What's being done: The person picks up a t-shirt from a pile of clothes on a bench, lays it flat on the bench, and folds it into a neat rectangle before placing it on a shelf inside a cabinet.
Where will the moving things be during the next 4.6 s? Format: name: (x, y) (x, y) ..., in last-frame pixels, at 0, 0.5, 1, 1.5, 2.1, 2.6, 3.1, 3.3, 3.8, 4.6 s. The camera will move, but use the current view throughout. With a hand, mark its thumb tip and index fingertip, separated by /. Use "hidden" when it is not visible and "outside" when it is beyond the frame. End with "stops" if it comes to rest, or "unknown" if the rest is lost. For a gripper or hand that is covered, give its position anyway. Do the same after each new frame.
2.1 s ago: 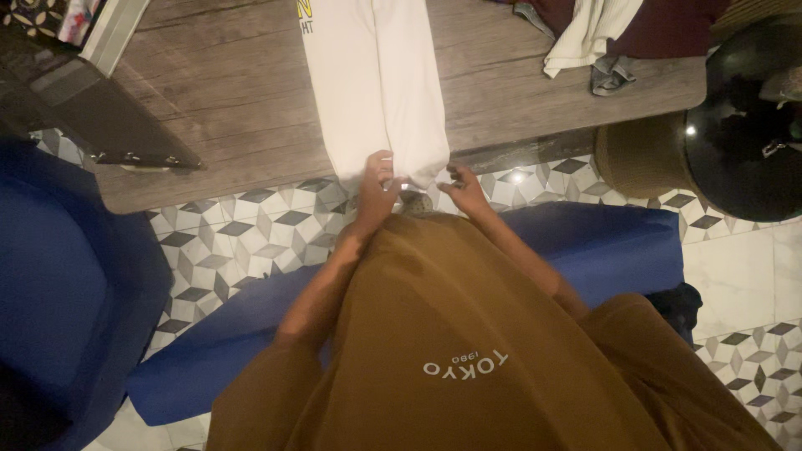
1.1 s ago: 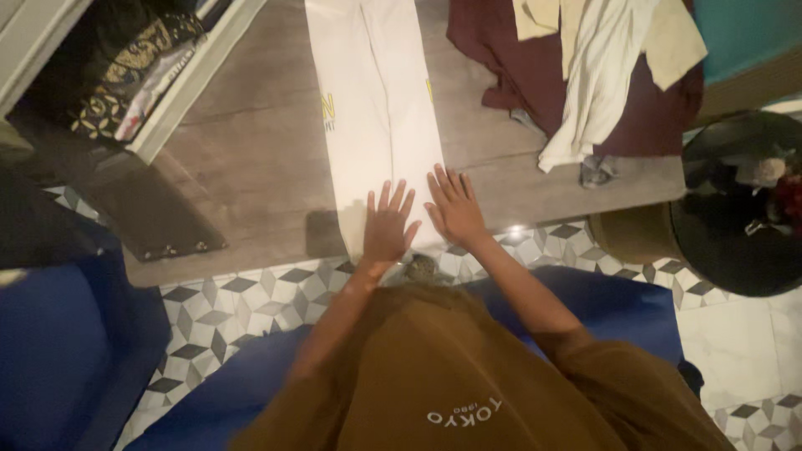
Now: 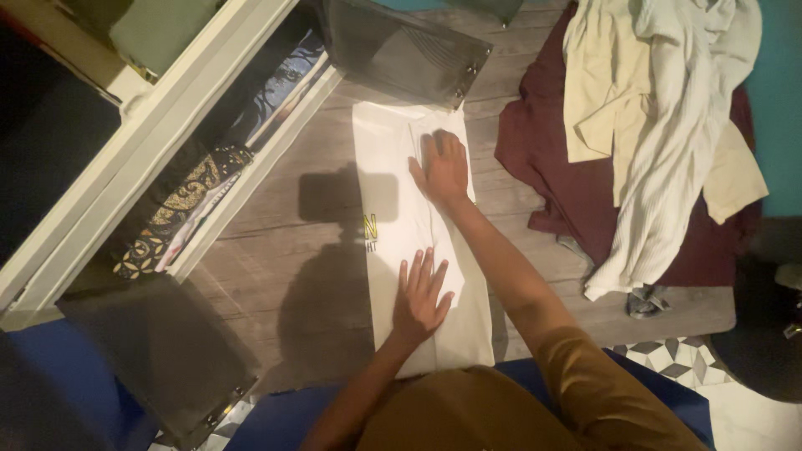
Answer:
white printed t-shirt: (420, 236) (426, 233) (425, 229) (422, 234) (415, 236) (408, 241) (411, 245) (411, 248) (415, 254) (411, 270)
left hand: (450, 293)/(443, 261) (442, 265)/(440, 243) (460, 243)/(442, 198) (460, 251)/(440, 201) (444, 317)/(424, 280) (425, 358)/(404, 322) (388, 357)/(365, 332) (381, 352)/(363, 329) (381, 357)/(357, 328) (377, 371)/(355, 350)
right hand: (413, 161)/(424, 140) (417, 149)/(418, 145) (412, 140)/(429, 102) (418, 149)/(429, 116) (450, 312)/(459, 277) (459, 359)/(472, 328) (468, 348)/(479, 335) (472, 341)/(481, 333) (473, 366)/(469, 349) (473, 360)/(466, 348)

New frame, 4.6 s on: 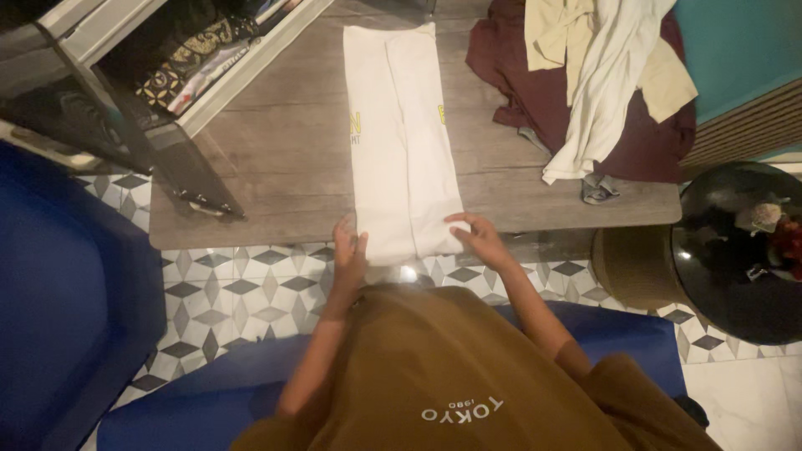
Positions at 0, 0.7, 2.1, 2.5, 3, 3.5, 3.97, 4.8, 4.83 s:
white printed t-shirt: (401, 143) (400, 156) (404, 130) (407, 136) (402, 150) (397, 150) (398, 155) (408, 158) (407, 157)
left hand: (368, 236)/(350, 217) (366, 265)/(358, 233) (361, 181)/(351, 174) (381, 218)/(361, 207) (376, 237)/(359, 221) (369, 228)/(350, 211) (375, 244)/(353, 226) (364, 173)/(358, 170) (364, 173)/(357, 169)
right hand: (452, 232)/(446, 224) (451, 264)/(440, 253) (476, 176)/(472, 171) (461, 201)/(466, 201) (458, 214)/(471, 198) (355, 173)/(349, 158) (362, 141)/(364, 138) (457, 157)/(463, 155) (458, 156)/(463, 154)

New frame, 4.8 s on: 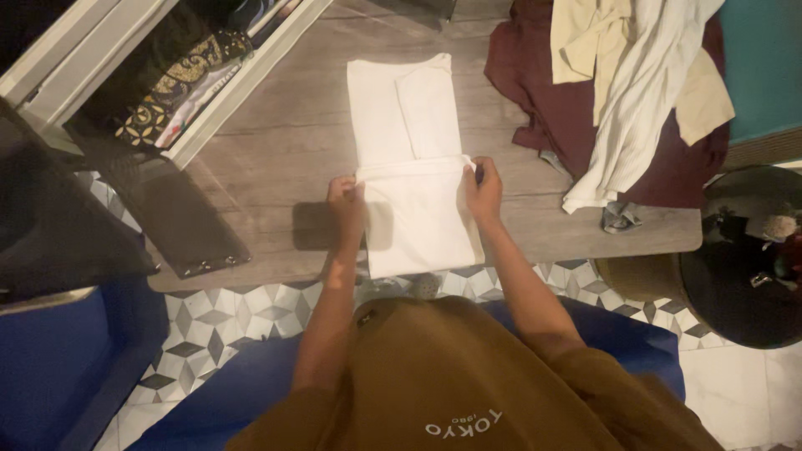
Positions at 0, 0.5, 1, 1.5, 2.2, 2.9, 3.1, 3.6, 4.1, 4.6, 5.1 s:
left hand: (362, 184)/(354, 180) (364, 179)/(349, 171) (416, 204)/(400, 173) (385, 227)/(358, 198) (364, 246)/(349, 227) (374, 233)/(356, 215) (369, 215)/(347, 198) (356, 172)/(342, 159) (414, 200)/(407, 170) (413, 240)/(393, 211) (410, 248)/(397, 219)
right hand: (467, 168)/(473, 165) (467, 165)/(481, 152) (421, 200)/(432, 166) (433, 220)/(446, 186) (457, 245)/(462, 224) (465, 249)/(469, 228) (462, 246)/(468, 227) (452, 192)/(466, 170) (419, 201)/(429, 167) (423, 242)/(430, 210) (438, 253)/(444, 222)

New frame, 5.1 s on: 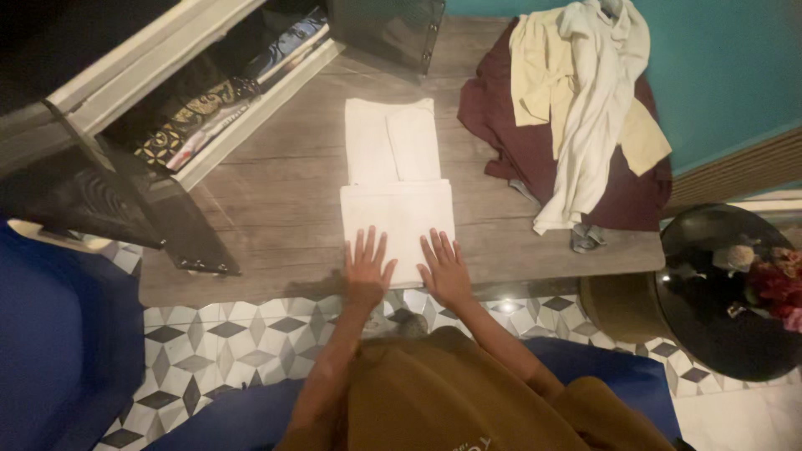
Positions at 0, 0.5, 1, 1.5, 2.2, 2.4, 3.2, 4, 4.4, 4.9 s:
white printed t-shirt: (395, 194) (395, 189) (402, 176) (404, 171) (400, 178) (398, 180) (401, 195) (414, 189) (414, 191) (413, 197)
left hand: (395, 260)/(383, 233) (397, 226)/(383, 198) (394, 211)/(385, 180) (373, 245)/(356, 216) (361, 261)/(345, 249) (363, 262)/(348, 255) (360, 286)/(360, 276) (367, 183)/(362, 177) (367, 153)/(362, 154) (369, 161)/(364, 163)
right hand: (421, 266)/(425, 238) (405, 227)/(409, 199) (413, 200)/(425, 172) (432, 251)/(442, 223) (446, 249)/(454, 243) (452, 247)/(462, 237) (462, 271)/(457, 260) (475, 180)/(479, 185) (457, 148)/(460, 152) (450, 152)/(455, 152)

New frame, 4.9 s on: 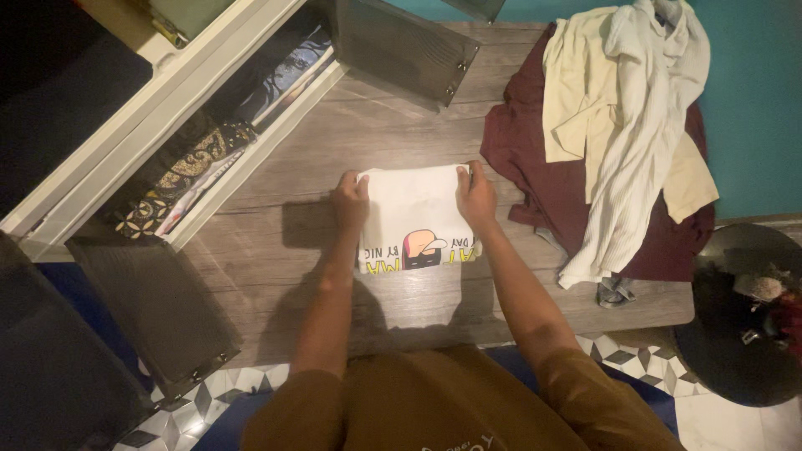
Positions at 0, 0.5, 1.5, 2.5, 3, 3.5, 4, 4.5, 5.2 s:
left hand: (365, 176)/(359, 177) (361, 252)/(341, 244) (364, 248)/(346, 240) (365, 247)/(337, 226) (366, 242)/(340, 221) (374, 225)/(342, 208) (373, 197)/(356, 188) (357, 189)/(354, 185) (408, 213)/(399, 187)
right hand: (460, 168)/(465, 166) (472, 229)/(479, 225) (452, 233)/(456, 235) (450, 233)/(468, 218) (446, 236)/(468, 216) (452, 221)/(476, 210) (453, 188)/(461, 191) (457, 182)/(463, 185) (420, 207)/(436, 178)

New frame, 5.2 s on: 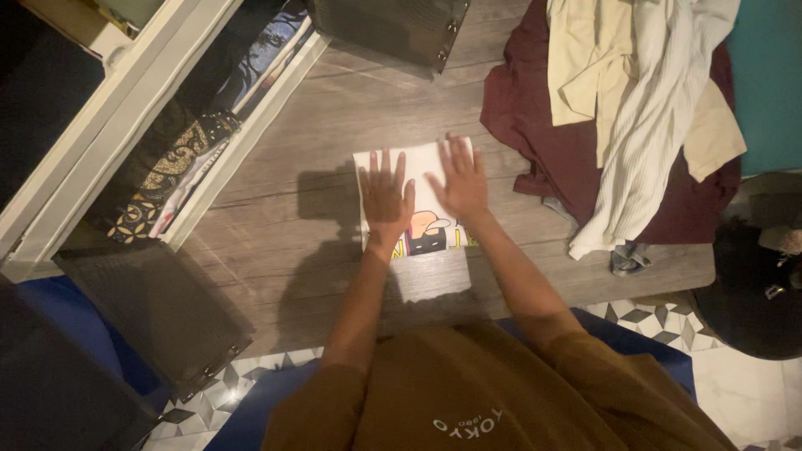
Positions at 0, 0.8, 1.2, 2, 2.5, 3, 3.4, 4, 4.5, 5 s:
white printed t-shirt: (417, 200) (412, 194) (412, 188) (410, 188) (412, 191) (416, 203) (417, 200) (423, 192) (421, 183) (417, 184)
left hand: (413, 183)/(401, 155) (373, 244)/(364, 237) (359, 233)/(356, 228) (364, 227)/(353, 219) (357, 219)/(343, 209) (405, 236)/(391, 209) (421, 231)/(417, 203) (418, 201)/(409, 168) (417, 175)/(400, 142) (397, 198)/(373, 168)
right hand: (426, 176)/(442, 142) (475, 231)/(475, 224) (476, 228)/(477, 219) (469, 222)/(470, 219) (473, 218)/(474, 220) (448, 230)/(455, 204) (427, 236)/(433, 203) (426, 203)/(432, 171) (427, 168)/(435, 132) (454, 192)/(464, 159)

